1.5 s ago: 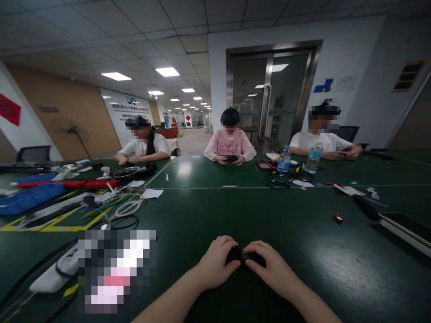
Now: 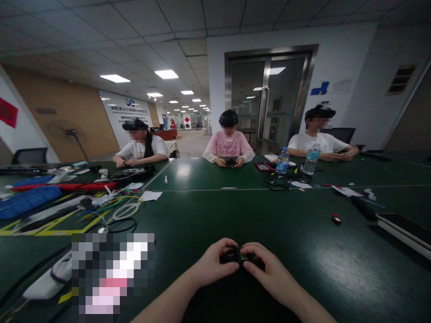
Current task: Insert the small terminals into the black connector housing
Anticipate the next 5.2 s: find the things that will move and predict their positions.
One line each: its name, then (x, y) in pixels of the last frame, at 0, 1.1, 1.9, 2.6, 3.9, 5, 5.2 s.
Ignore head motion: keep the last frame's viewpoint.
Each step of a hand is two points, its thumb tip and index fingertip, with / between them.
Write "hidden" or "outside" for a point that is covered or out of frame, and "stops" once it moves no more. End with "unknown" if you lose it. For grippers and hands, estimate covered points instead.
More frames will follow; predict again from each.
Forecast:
right hand: (245, 263)/(239, 255) (247, 260)/(241, 253) (273, 231)/(268, 224) (275, 230)/(271, 225) (248, 266)/(238, 253) (247, 261)/(240, 251) (247, 261)/(240, 252)

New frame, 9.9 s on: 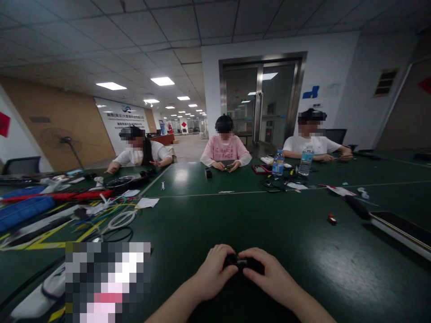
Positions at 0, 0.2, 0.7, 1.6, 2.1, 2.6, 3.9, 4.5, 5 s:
left hand: (234, 269)/(236, 257) (233, 266)/(235, 256) (233, 264)/(236, 257) (235, 266)/(235, 248) (234, 267)/(237, 252) (235, 268)/(237, 252) (237, 277)/(240, 255) stops
right hand: (246, 271)/(238, 258) (245, 270)/(238, 254) (245, 262)/(236, 251) (248, 269)/(237, 255) (246, 269)/(239, 249) (245, 267)/(237, 255) (247, 272)/(238, 265) stops

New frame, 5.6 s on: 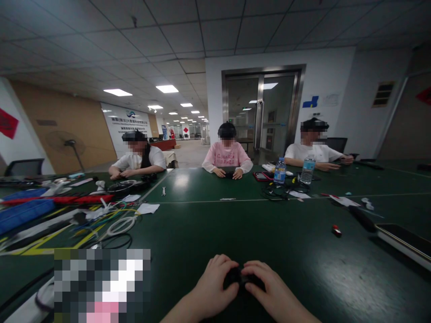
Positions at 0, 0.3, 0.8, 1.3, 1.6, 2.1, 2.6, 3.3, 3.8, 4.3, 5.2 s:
small dark terminal piece: hidden hidden (264, 246) (284, 242) (283, 241) (280, 240) (277, 240) (258, 253) hidden hidden hidden
right hand: (249, 286)/(240, 277) (249, 286)/(240, 279) (267, 247)/(263, 241) (286, 243)/(283, 237) (285, 243)/(283, 236) (283, 241)/(283, 237) (280, 242)/(278, 237) (260, 257)/(257, 246) (248, 285)/(239, 279) stops

